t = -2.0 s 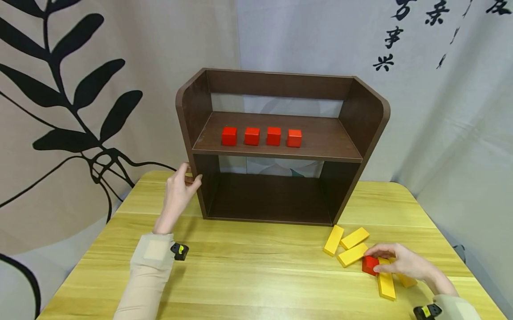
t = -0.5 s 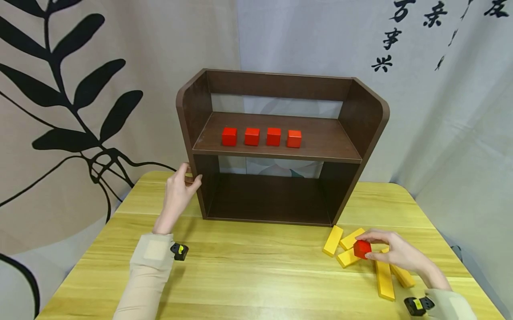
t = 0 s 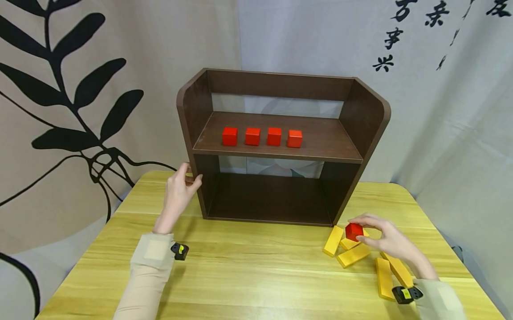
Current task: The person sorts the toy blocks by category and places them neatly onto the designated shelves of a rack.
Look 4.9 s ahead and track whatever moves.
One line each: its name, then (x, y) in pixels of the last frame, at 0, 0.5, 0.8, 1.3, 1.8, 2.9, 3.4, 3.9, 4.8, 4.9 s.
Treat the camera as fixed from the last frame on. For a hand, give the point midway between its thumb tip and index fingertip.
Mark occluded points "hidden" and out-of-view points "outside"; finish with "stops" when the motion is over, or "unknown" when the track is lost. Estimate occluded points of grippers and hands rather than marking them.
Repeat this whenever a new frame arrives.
red cube block: (354, 232) (346, 211) (342, 200) (335, 178) (330, 158) (324, 149) (317, 144) stops
right hand: (347, 230) (342, 210) (338, 200) (333, 180) (326, 158) (322, 151) (314, 151) (311, 150) (316, 156) (317, 161)

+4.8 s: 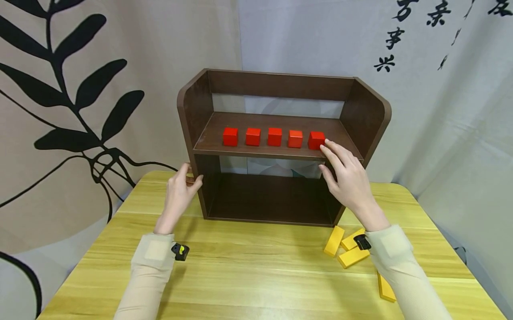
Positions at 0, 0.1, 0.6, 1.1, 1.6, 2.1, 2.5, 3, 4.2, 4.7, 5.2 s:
yellow rectangular block: (334, 241) (334, 241) (334, 241) (334, 241) (333, 242) (329, 243) (329, 243) (327, 241) (293, 213) (274, 208) (256, 206)
right hand: (316, 157) (318, 162) (323, 199) (327, 228) (332, 234) (329, 238) (328, 239) (327, 239) (293, 217) (274, 212) (255, 210)

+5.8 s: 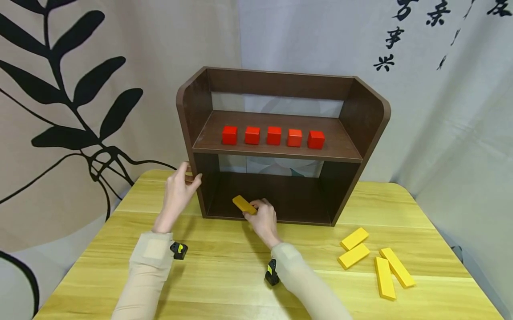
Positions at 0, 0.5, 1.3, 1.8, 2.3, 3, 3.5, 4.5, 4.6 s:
yellow rectangular block: (245, 206) (240, 209) (237, 208) (234, 204) (234, 201) stops
right hand: (242, 209) (238, 213) (235, 225) (230, 224) (224, 222) (223, 220) (245, 221) (343, 229) (348, 230)

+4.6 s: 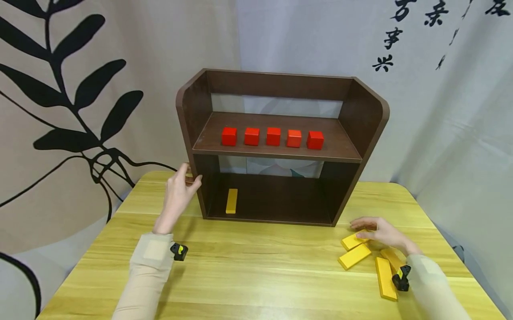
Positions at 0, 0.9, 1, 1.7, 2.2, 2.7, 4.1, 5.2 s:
yellow rectangular block: (354, 239) (357, 238) (357, 237) (344, 238) (318, 236) (300, 231) (261, 212) (253, 212)
right hand: (348, 230) (360, 236) (360, 236) (345, 237) (319, 237) (302, 232) (260, 218) (251, 218)

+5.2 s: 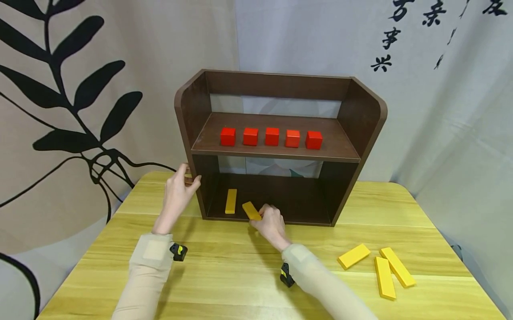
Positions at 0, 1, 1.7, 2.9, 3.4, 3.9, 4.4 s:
yellow rectangular block: (252, 212) (250, 214) (247, 213) (245, 205) stops
right hand: (250, 218) (247, 218) (247, 226) (234, 228) (234, 227) (246, 224) (284, 228)

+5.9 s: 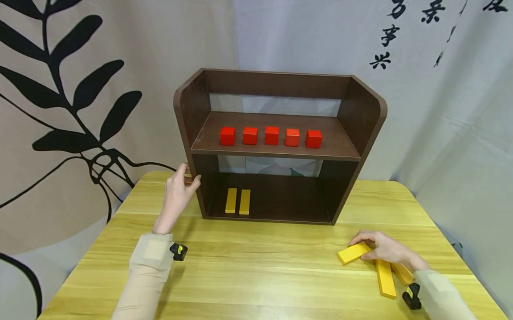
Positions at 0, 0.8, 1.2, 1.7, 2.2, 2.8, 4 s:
yellow rectangular block: (354, 252) (338, 243) (322, 235) (304, 224) (293, 220) (285, 217) (269, 211)
right hand: (349, 251) (333, 245) (318, 236) (300, 226) (290, 222) (282, 220) (265, 215)

